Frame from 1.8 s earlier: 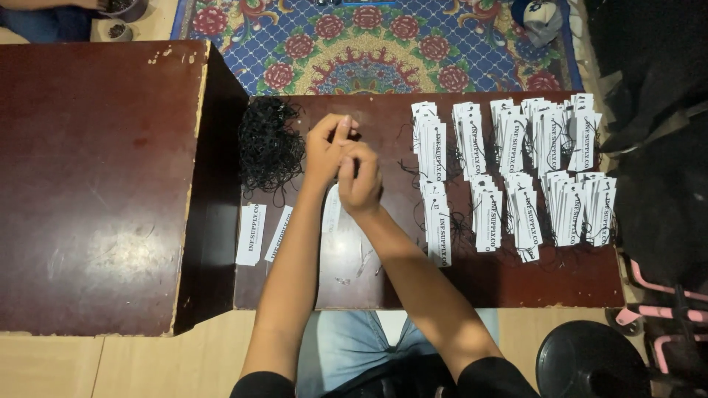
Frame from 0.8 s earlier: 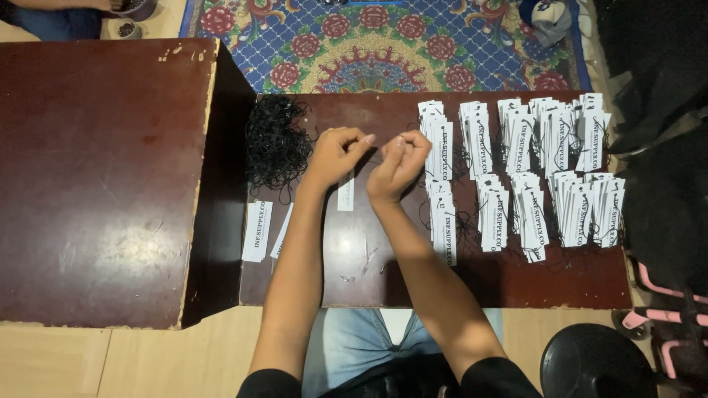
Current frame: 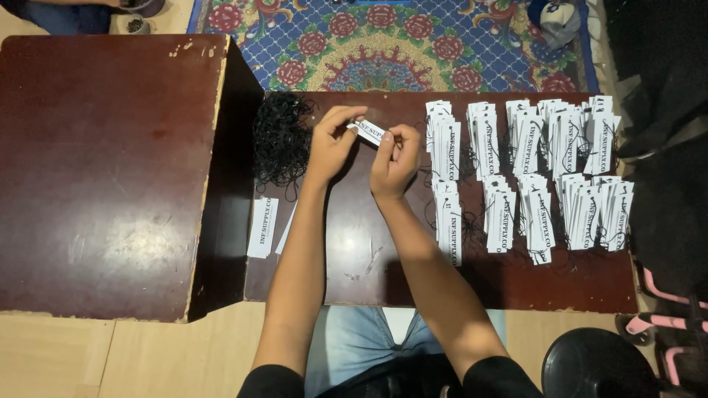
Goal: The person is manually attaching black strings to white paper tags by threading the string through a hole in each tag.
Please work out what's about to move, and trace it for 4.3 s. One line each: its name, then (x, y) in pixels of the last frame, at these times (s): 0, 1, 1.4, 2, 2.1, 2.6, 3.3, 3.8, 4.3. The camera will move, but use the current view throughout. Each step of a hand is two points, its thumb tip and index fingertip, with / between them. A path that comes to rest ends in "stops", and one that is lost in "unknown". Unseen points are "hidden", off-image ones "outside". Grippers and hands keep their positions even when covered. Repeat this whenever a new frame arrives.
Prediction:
white paper tag: (372, 133) (360, 129) (364, 124) (349, 119) (345, 118) (351, 120) (365, 119) stops
black string: (356, 124) (354, 123) (362, 117) (348, 115) (347, 118) (349, 111) (366, 113) (364, 118) (365, 112)
left hand: (355, 128)/(366, 109) (355, 117)/(354, 98) (363, 120)/(353, 96) (349, 109)/(348, 112) (344, 108)/(344, 111) (351, 109)/(350, 113) (342, 111)/(364, 123) (336, 109)/(355, 116) (350, 110)/(361, 113)
right hand: (391, 132)/(389, 132) (358, 141)/(366, 129) (363, 137)/(369, 131) (360, 133)/(367, 131) (360, 134)/(366, 131) (350, 140)/(357, 128) (357, 134)/(367, 118) (356, 137)/(366, 112) (358, 135)/(362, 115)

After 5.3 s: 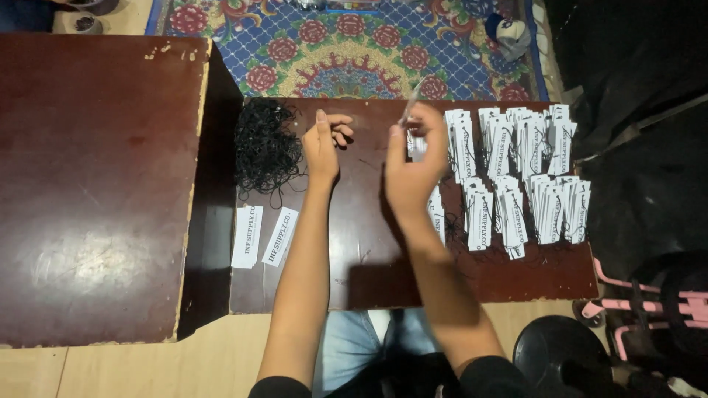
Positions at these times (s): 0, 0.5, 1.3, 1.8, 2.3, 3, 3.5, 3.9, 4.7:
white paper tag: (412, 105) (582, 96) (562, 148) stops
black string: hidden hidden hidden hidden hidden (350, 149) (333, 154) (337, 163) (356, 139)
left hand: (321, 114)/(350, 122) (325, 113)/(353, 122) (345, 120)/(357, 128) (301, 117)/(323, 121) (247, 131)/(293, 130) (335, 120)/(344, 140) (287, 115)/(299, 109) (283, 112)/(296, 110) (350, 125)/(355, 125)
right hand: (397, 128)/(407, 111) (554, 120)/(578, 109) (492, 158)/(505, 151) (353, 147)/(345, 140) (303, 142)/(296, 137) (355, 152)/(353, 154) (363, 156)/(358, 159) (370, 159)/(366, 161) (360, 149)/(361, 145)

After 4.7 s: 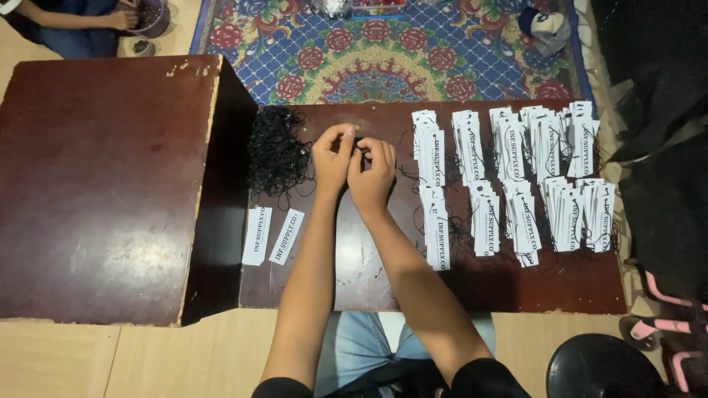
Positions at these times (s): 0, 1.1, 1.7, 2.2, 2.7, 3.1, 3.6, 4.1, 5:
white paper tag: (258, 235) (258, 235) (258, 235) (253, 232) (356, 151) (363, 152) (364, 156) (371, 156) (374, 153)
black string: (357, 142) (361, 165) (362, 169) (363, 168) (352, 156) (343, 146) (349, 144) (356, 145) (363, 145)
left hand: (352, 128)/(357, 128) (352, 138)/(357, 139) (351, 142)/(356, 142) (351, 140)/(357, 142) (350, 139)/(356, 138) (348, 144)/(354, 135) (351, 137)/(356, 135) (358, 140)/(366, 137) (363, 144)/(373, 138)
right hand: (361, 151)/(360, 148) (262, 230)/(262, 214) (260, 248)/(266, 208) (250, 229)/(255, 207) (360, 150)/(368, 145) (369, 159)/(370, 164) (368, 163)/(362, 149) (366, 155)/(370, 139) (370, 154)/(372, 135)

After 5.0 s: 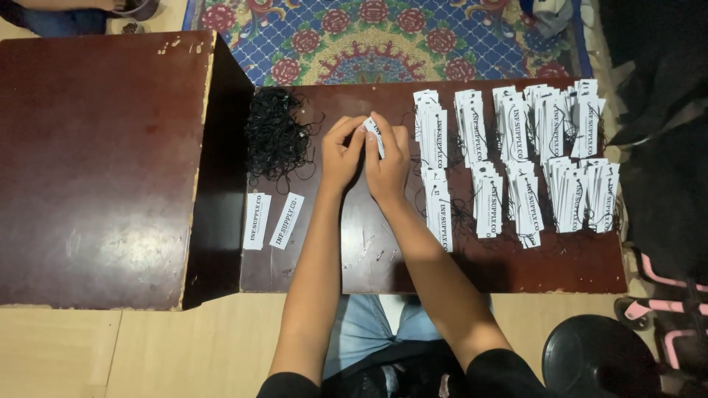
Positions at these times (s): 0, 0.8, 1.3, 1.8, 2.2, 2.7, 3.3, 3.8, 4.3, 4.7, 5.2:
white paper tag: (375, 135) (375, 137) (377, 137) (379, 137) (383, 140) (344, 133) (342, 135) (359, 136) (362, 134) (355, 126) (354, 130)
black string: (364, 126) (364, 127) (366, 126) (367, 129) (373, 131) (345, 150) (347, 140) (357, 131) (361, 130) (353, 125) (353, 128)
left hand: (364, 126)/(374, 119) (365, 128)/(368, 119) (368, 129)/(376, 122) (367, 131)/(376, 122) (372, 134)/(382, 129) (333, 113)/(337, 112) (331, 110)/(328, 102) (350, 115)/(344, 103) (359, 122)/(354, 112) (344, 115)/(337, 111) (342, 114)/(336, 110)
right hand: (371, 135)/(373, 116) (371, 135)/(374, 116) (372, 133)/(374, 119) (374, 133)/(373, 121) (378, 132)/(377, 132) (356, 172)/(354, 176) (355, 151)/(355, 152) (355, 151)/(361, 139) (361, 149)/(366, 139) (362, 147)/(365, 143) (356, 149)/(365, 139)

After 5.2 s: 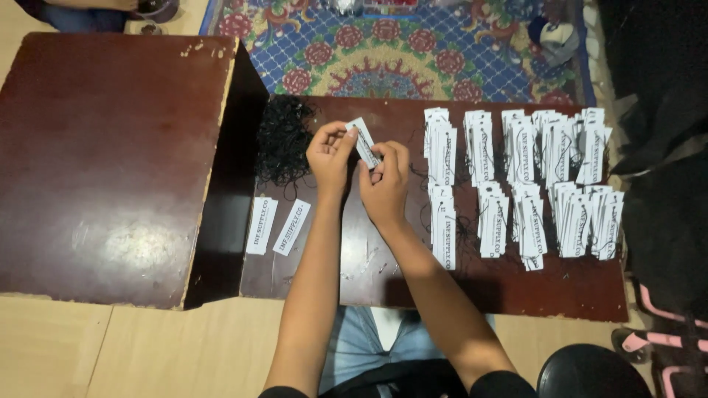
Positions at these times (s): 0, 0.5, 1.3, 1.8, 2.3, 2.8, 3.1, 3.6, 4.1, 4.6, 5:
white paper tag: (364, 143) (367, 142) (369, 141) (375, 135) (531, 97) (639, 114) (610, 140) (594, 151) stops
black string: (363, 140) (367, 140) (369, 138) (377, 132) hidden hidden hidden hidden hidden hidden hidden
left hand: (353, 126)/(346, 123) (352, 127)/(353, 116) (353, 126)/(364, 133) (346, 122)/(369, 129) (357, 122)/(373, 132) (368, 127)/(378, 137) (369, 129)/(378, 137) (371, 130)/(378, 139) (370, 132)/(377, 138) (380, 136)/(383, 142) (382, 147)/(381, 141)
right hand: (365, 161)/(374, 152) (367, 159)/(374, 148) (366, 159)/(373, 147) (372, 156)/(379, 145) (504, 135)/(524, 119) (623, 139)/(637, 124) (599, 158)/(617, 148) (581, 158)/(609, 148) (578, 145)/(602, 146) (448, 126)/(454, 109) (318, 139)/(309, 137)

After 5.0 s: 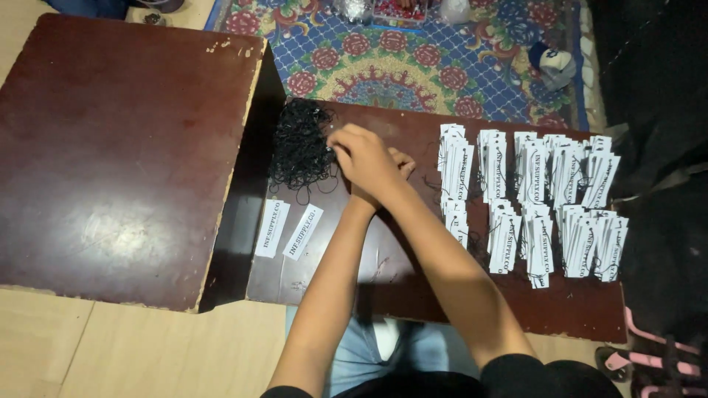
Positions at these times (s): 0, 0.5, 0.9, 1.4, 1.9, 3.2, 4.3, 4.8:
black string: hidden hidden (323, 130) (327, 124) (387, 131) (376, 169) hidden (379, 208)
left hand: (400, 159)/(399, 153) (374, 164)/(374, 157) (379, 172)/(378, 163) (390, 158)/(389, 147) (373, 137)/(381, 124) (339, 128)/(347, 135) (394, 149)/(397, 149) (396, 151)/(399, 151)
right hand: (337, 147)/(329, 144) (322, 136)/(323, 131) (328, 134)/(324, 131) (341, 123)/(338, 118) (394, 130)/(389, 125) (407, 162)/(394, 163) (313, 194)/(311, 189) (273, 242)/(277, 202)

